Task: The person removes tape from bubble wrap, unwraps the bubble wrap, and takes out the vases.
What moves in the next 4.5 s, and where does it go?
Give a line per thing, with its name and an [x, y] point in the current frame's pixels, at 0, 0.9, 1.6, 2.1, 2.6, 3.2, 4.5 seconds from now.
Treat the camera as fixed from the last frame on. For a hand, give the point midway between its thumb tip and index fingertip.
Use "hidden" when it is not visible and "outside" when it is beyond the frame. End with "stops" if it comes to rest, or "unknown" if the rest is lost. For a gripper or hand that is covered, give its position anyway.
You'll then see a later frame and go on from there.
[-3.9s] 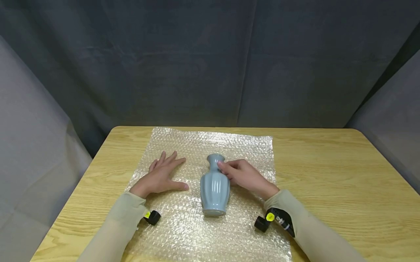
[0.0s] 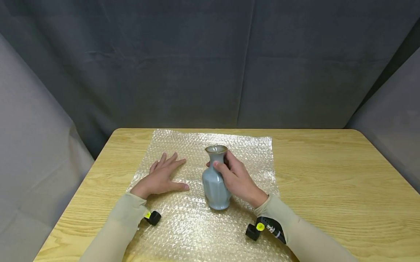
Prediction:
right hand: [219, 156] [220, 158] [219, 159] [216, 167] [215, 171] stops

